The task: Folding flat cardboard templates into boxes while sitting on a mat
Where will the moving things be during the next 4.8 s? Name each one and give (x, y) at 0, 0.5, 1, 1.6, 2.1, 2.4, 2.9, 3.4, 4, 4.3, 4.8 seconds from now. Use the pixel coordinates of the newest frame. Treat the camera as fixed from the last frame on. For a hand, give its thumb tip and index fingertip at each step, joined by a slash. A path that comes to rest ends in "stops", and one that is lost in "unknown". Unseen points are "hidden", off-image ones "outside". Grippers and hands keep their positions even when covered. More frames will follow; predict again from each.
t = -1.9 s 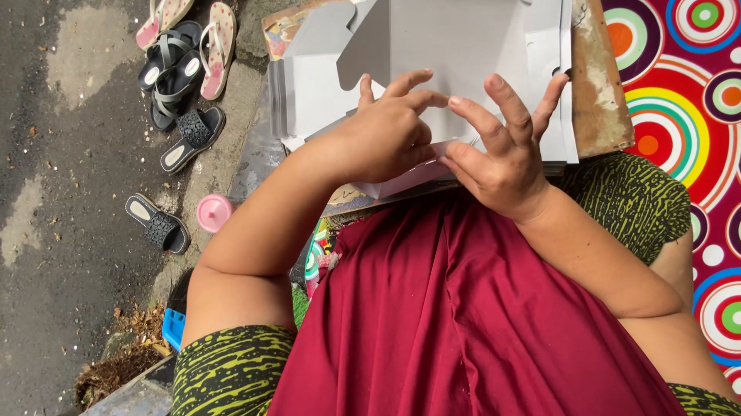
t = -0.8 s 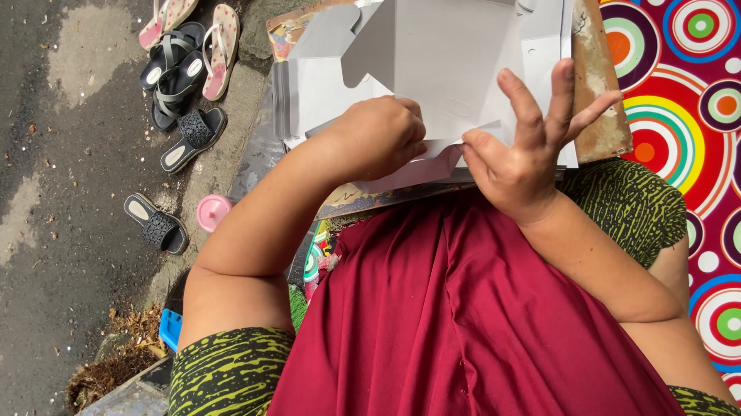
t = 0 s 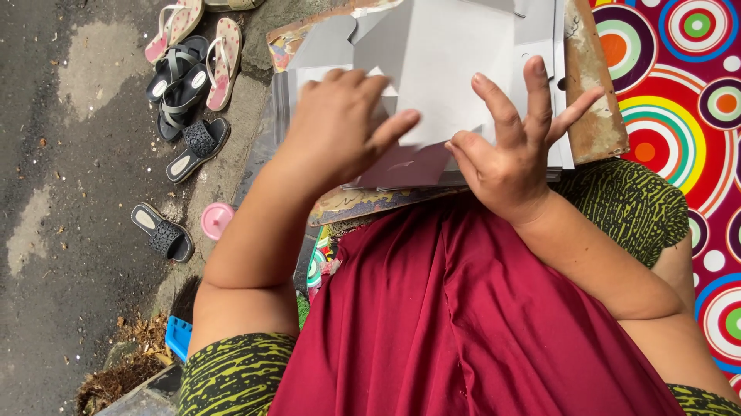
white cardboard box: (431, 87) (427, 90) (426, 89) (425, 99) (421, 90) (422, 77) (414, 58) (387, 57) (380, 56) (394, 55) (415, 61)
left hand: (417, 122)/(381, 98) (363, 117)/(361, 127) (399, 131)/(378, 129) (414, 133)/(367, 134) (413, 133)/(397, 124) (412, 132)/(418, 119) (420, 122)/(425, 117) (398, 113)/(393, 121) (383, 109)/(384, 117) (405, 110)/(402, 119) (416, 114)/(415, 118)
right hand: (448, 130)/(462, 150) (431, 137)/(445, 146) (427, 140)/(444, 149) (418, 144)/(441, 153) (417, 138)/(442, 146) (426, 112)/(440, 121) (464, 135)/(447, 105) (450, 104)/(438, 102) (427, 94)/(422, 99) (433, 85)/(433, 105) (456, 88)/(451, 103)

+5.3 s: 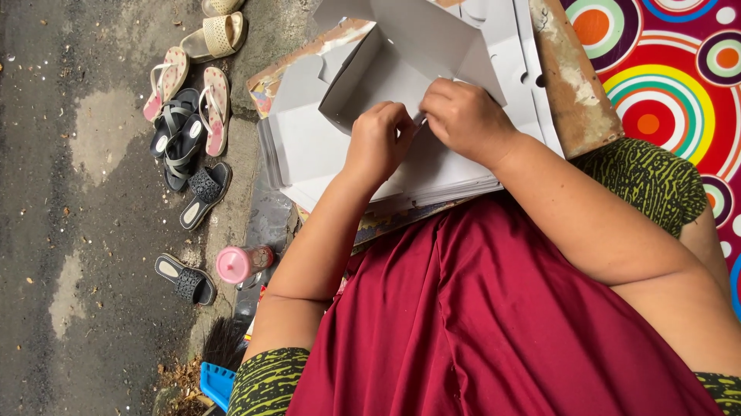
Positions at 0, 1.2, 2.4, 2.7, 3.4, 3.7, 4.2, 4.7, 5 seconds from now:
white cardboard box: (396, 75) (442, 83) (432, 98) (433, 94) (438, 103) (441, 100) (422, 95) (424, 92) (428, 92)
left hand: (407, 127)/(400, 132) (399, 100)/(394, 110) (375, 109)/(377, 101) (378, 110)/(380, 99) (415, 112)/(403, 63) (423, 115)/(412, 60) (409, 153)/(392, 75) (408, 151)/(395, 87) (408, 152)/(397, 87)
right hand: (435, 110)/(420, 107) (514, 30)/(533, 44) (475, 94)/(472, 37) (476, 108)/(472, 44) (500, 111)/(487, 52) (505, 104)/(491, 44) (502, 129)/(489, 55) (483, 142)/(474, 85) (480, 138)/(472, 90)

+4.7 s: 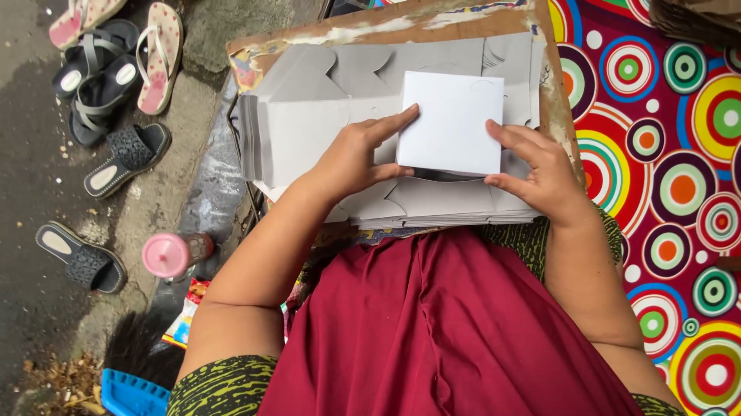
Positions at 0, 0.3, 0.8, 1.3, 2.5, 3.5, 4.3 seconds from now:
white cardboard box: (452, 125) (457, 126) (460, 123) (484, 114) outside hidden hidden
white cardboard box template: (376, 110) (376, 110) (376, 110) (376, 110) (387, 135) (431, 126) (416, 128)
left hand: (413, 175)/(416, 108) (414, 177)/(418, 108) (404, 168)/(410, 116) (403, 222)/(387, 132) (386, 172)/(382, 173) (436, 170)/(434, 172) (451, 174)/(448, 178)
right hand: (486, 183)/(490, 127) (485, 178)/(488, 131) (482, 168)/(502, 114) (520, 115)/(540, 57) (478, 227)/(483, 162) (559, 185)/(565, 182) (522, 172)/(529, 173)

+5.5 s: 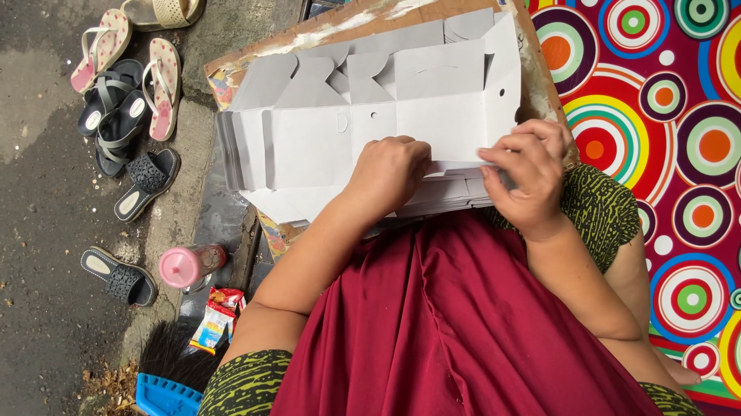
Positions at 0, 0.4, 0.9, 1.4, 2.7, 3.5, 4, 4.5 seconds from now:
white cardboard box template: (391, 121) (392, 121) (392, 119) (381, 122) (389, 110) (377, 111) (401, 121) (399, 117)
left hand: (423, 162)/(424, 165) (424, 164)/(424, 162) (366, 217)/(338, 178) (345, 177)/(336, 158) (399, 158)/(402, 159) (407, 190)/(375, 155) (418, 198)/(410, 143) (379, 159)/(382, 138)
right hand: (482, 163)/(477, 156) (467, 158)/(476, 164) (512, 99)/(519, 98) (496, 126)/(504, 125) (434, 169)/(439, 170) (429, 186)/(437, 167) (465, 170)/(467, 113) (455, 167)/(472, 165)

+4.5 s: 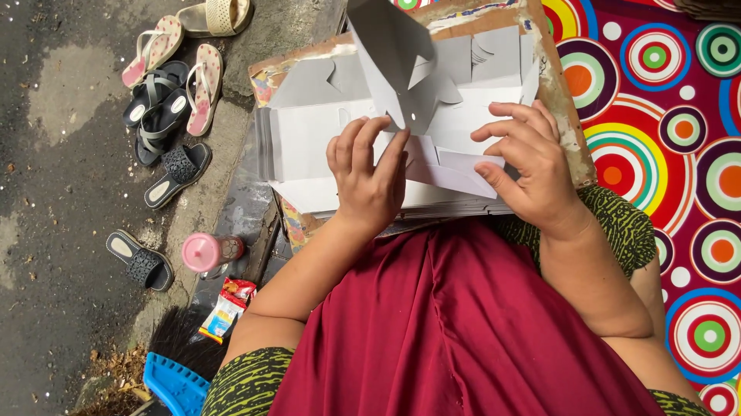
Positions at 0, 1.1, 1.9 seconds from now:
white cardboard box template: (426, 116) (448, 109) (450, 108)
left hand: (404, 152)/(409, 134) (453, 179)/(442, 137) (381, 144)/(397, 134)
right hand: (475, 164)/(490, 165) (480, 171)/(495, 137) (483, 179)/(541, 102)

